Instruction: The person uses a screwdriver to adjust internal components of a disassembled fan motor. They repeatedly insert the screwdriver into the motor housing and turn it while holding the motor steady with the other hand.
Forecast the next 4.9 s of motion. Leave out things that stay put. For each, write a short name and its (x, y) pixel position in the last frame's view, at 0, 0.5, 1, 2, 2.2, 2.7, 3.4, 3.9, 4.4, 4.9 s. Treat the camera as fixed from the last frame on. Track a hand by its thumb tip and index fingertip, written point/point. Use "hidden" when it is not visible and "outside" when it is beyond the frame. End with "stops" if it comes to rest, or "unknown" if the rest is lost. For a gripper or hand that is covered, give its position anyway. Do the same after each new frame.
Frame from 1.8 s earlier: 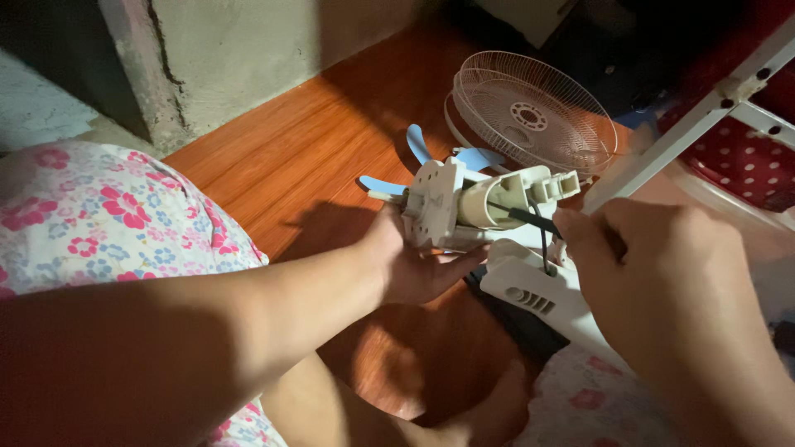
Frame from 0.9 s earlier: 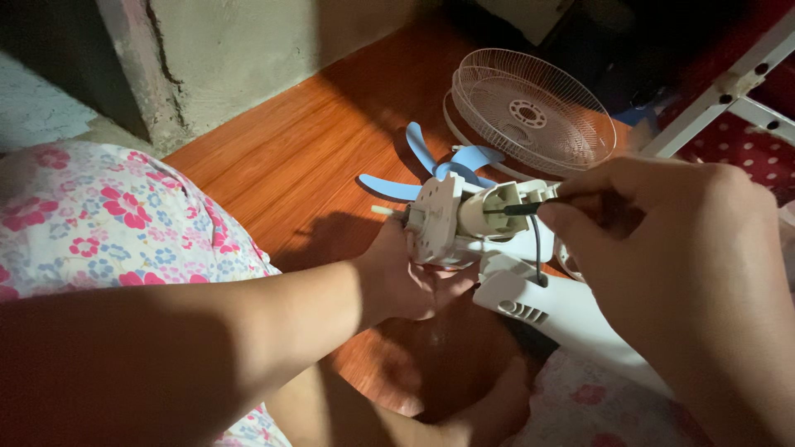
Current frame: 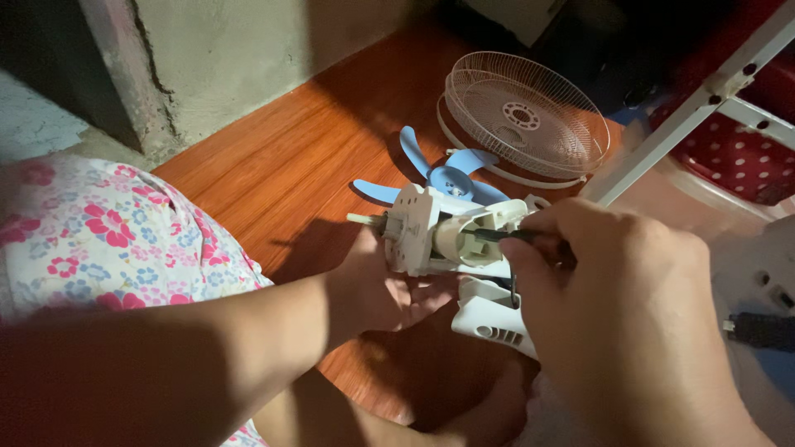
white fan motor assembly with neck: (462, 251) (464, 251) (472, 250) (474, 256) (475, 256) (473, 263) (474, 251) (476, 248) (476, 254) (479, 244)
black screwdriver: (512, 236) (514, 232) (517, 231) (526, 234) (528, 236) (526, 238) (533, 236) (526, 235) (516, 236) (522, 229)
left hand: (385, 210)/(446, 244) (392, 220)/(452, 248) (403, 217)/(462, 250) (413, 230)/(460, 258) (411, 228)/(456, 263) (409, 229)/(460, 263) (401, 224)/(456, 258) (409, 219)/(458, 250) (408, 216)/(467, 254) (411, 213)/(470, 249)
right hand: (515, 250)/(535, 231) (515, 241)/(549, 250) (539, 241)/(576, 238) (541, 254)/(559, 240) (542, 257)/(560, 247) (522, 254)/(546, 249) (530, 251)/(569, 240) (536, 254)/(567, 255) (540, 229)/(576, 257) (545, 222)/(576, 235)

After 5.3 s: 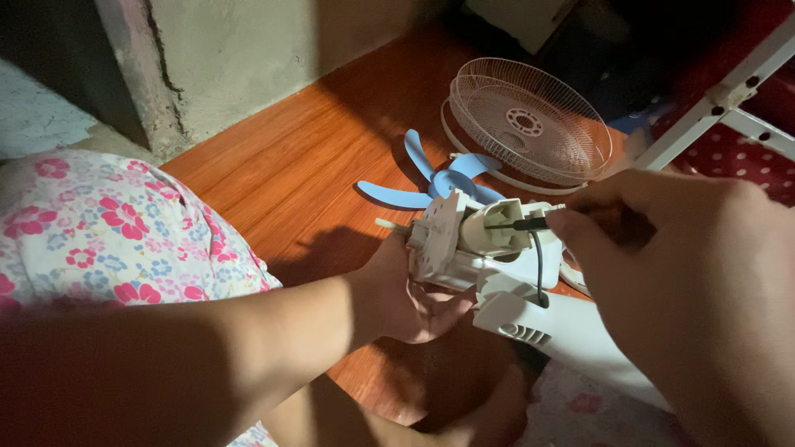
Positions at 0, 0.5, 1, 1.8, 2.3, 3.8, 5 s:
white fan motor assembly with neck: (484, 251) (483, 252) (480, 258) (481, 248) (481, 250) (478, 260) (500, 237)
black screwdriver: (537, 223) (539, 226) (521, 239) (524, 236) (529, 231) (534, 277) (555, 241)
left hand: (415, 226)/(473, 257) (407, 227)/(469, 257) (410, 230)/(457, 266) (402, 224)/(466, 258) (397, 224)/(470, 263) (420, 203)/(478, 251) (435, 189)/(494, 228)
right hand: (566, 219)/(583, 210) (558, 239)/(571, 217) (545, 248)/(574, 259) (552, 239)/(585, 274) (556, 236)/(575, 233) (541, 302)/(562, 302) (558, 257)/(577, 274)

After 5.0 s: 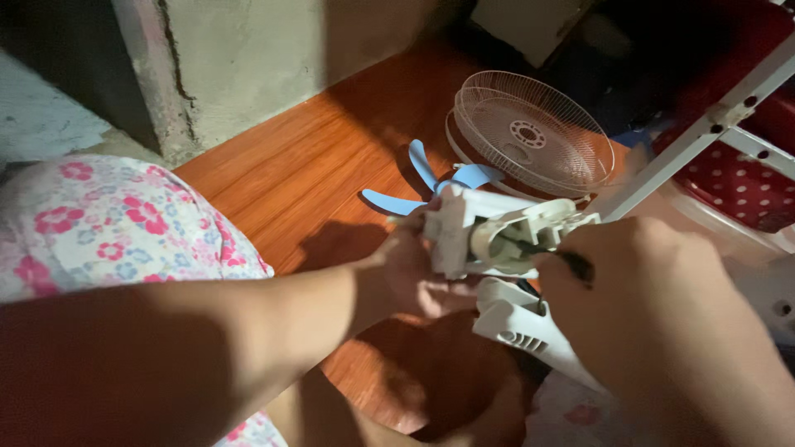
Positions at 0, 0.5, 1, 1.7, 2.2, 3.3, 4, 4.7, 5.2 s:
white fan motor assembly with neck: (494, 248) (532, 215) (537, 211) (532, 213) (478, 247) (467, 259) (465, 260) (465, 259) (479, 275)
black screwdriver: (547, 253) (590, 223) (586, 216) (575, 214) hidden (531, 266) (534, 270) (536, 262) (543, 262)
left hand: (431, 201)/(489, 239) (466, 161)/(517, 188) (472, 141)/(523, 166) (455, 162)/(517, 203) (417, 227)/(460, 233) (382, 245)/(435, 254) (383, 246)/(438, 259) (385, 246)/(438, 255) (400, 245)/(444, 259)
right hand: (549, 269)/(568, 285) (591, 236)/(601, 242) (600, 231)/(609, 247) (599, 245)/(606, 246) (600, 232)/(616, 250) (540, 266)/(536, 256) (544, 270)/(540, 262) (549, 257)/(547, 250) (549, 265)/(549, 259)

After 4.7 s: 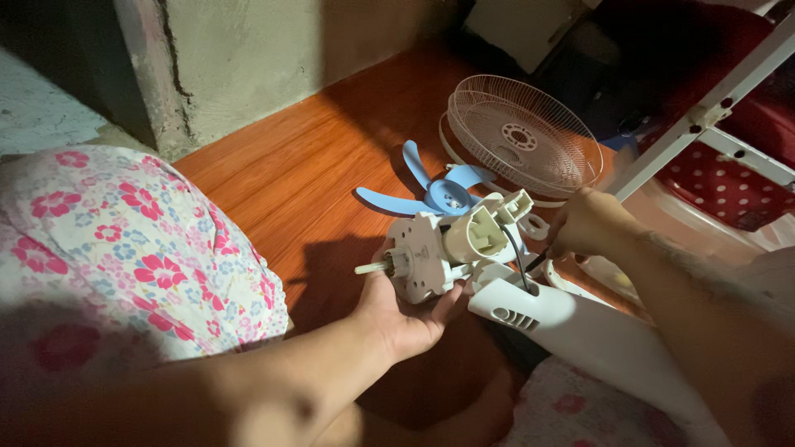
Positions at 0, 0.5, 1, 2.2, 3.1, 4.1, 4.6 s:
white fan motor assembly with neck: (470, 253) (484, 269) (477, 273) (474, 276) (473, 279) stops
left hand: (391, 237)/(443, 248) (406, 237)/(449, 252) (402, 237)/(444, 251) (392, 243)/(439, 254) (381, 264)/(429, 273) (378, 273)/(427, 286) (377, 273)/(428, 285)

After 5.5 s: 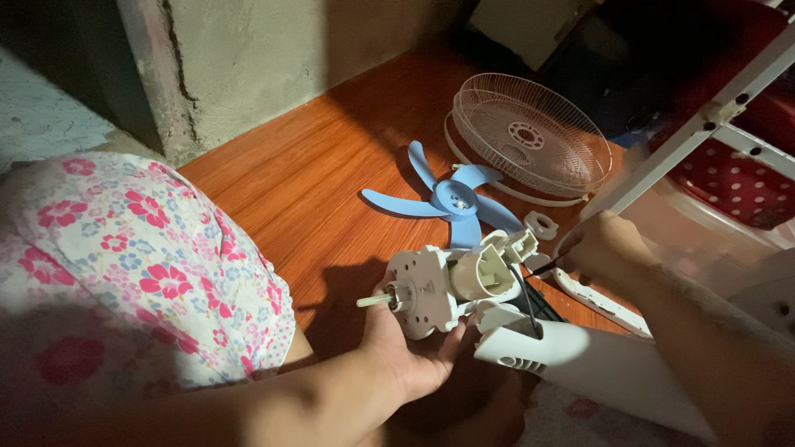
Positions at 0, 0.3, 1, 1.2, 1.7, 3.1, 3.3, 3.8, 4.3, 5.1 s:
black screwdriver: (549, 266) (550, 266) (551, 258) (557, 248) (582, 219) (594, 239) (576, 250) (534, 255) (520, 256) (531, 261)
left hand: (379, 283)/(431, 295) (378, 283)/(434, 292) (383, 277)/(434, 291) (381, 279)/(430, 294) (386, 278)/(429, 287) (409, 284)/(451, 285) (408, 279)/(456, 285) (405, 277)/(447, 281) (402, 272)/(455, 284) (413, 282)/(453, 285)
right hand: (563, 264)/(561, 260) (562, 265)/(561, 257) (567, 258)/(558, 245) (573, 247)/(565, 237) (616, 218)/(608, 213) (664, 255)/(655, 230) (639, 259)/(647, 243) (575, 258)/(582, 247) (550, 253)/(552, 247) (562, 254)/(573, 250)

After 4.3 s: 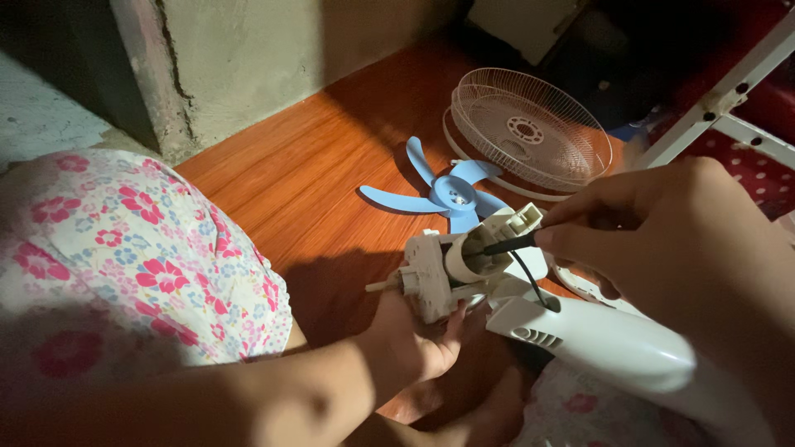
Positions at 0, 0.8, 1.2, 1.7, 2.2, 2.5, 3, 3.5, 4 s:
black screwdriver: (519, 242) (530, 248) (536, 246) (523, 246) (523, 245) (527, 246) (521, 249) stops
right hand: (549, 238)/(551, 233) (561, 239)/(572, 235) (569, 235)/(577, 233) (552, 243)/(560, 230) (550, 237)/(567, 234) (556, 237)/(567, 232) (550, 243)/(553, 226) (554, 238)/(560, 234) (556, 236)/(557, 229)

